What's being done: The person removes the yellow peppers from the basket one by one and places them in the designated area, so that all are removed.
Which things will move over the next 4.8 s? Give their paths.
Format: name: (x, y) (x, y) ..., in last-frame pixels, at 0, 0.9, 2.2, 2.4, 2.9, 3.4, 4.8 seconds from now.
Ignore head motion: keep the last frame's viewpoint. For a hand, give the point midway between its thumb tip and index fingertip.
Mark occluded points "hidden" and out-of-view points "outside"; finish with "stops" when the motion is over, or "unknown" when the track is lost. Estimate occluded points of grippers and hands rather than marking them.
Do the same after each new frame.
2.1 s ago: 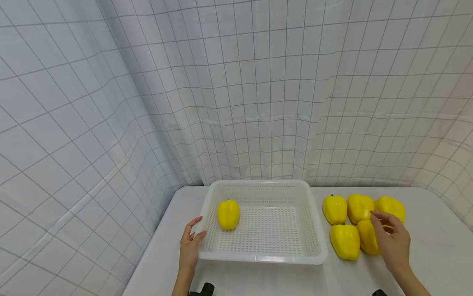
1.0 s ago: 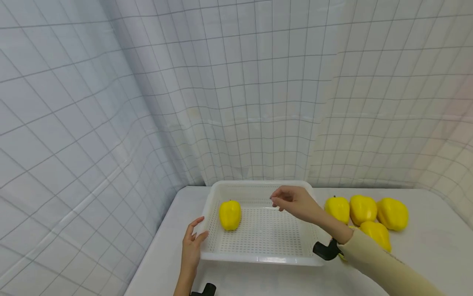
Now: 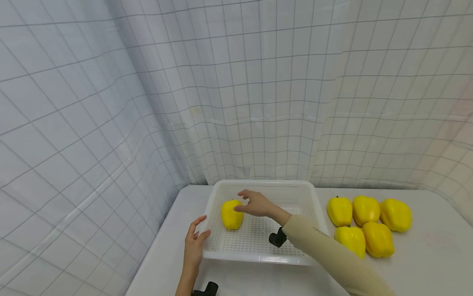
yellow bell pepper: (232, 215) (232, 215) (236, 222) (238, 221) (238, 218) (243, 211) (280, 189)
right hand: (229, 203) (224, 209) (229, 216) (230, 215) (231, 213) (236, 206) (273, 183)

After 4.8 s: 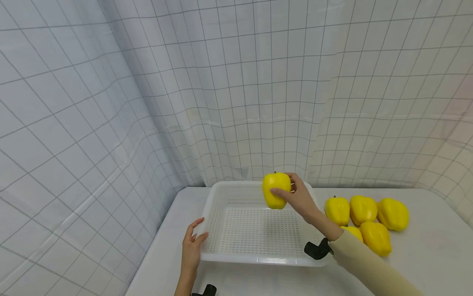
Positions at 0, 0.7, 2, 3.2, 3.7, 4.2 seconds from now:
yellow bell pepper: (276, 190) (319, 193) (408, 228) (408, 243) (406, 243) hidden
right hand: (269, 184) (312, 184) (409, 222) (411, 239) (410, 240) unknown

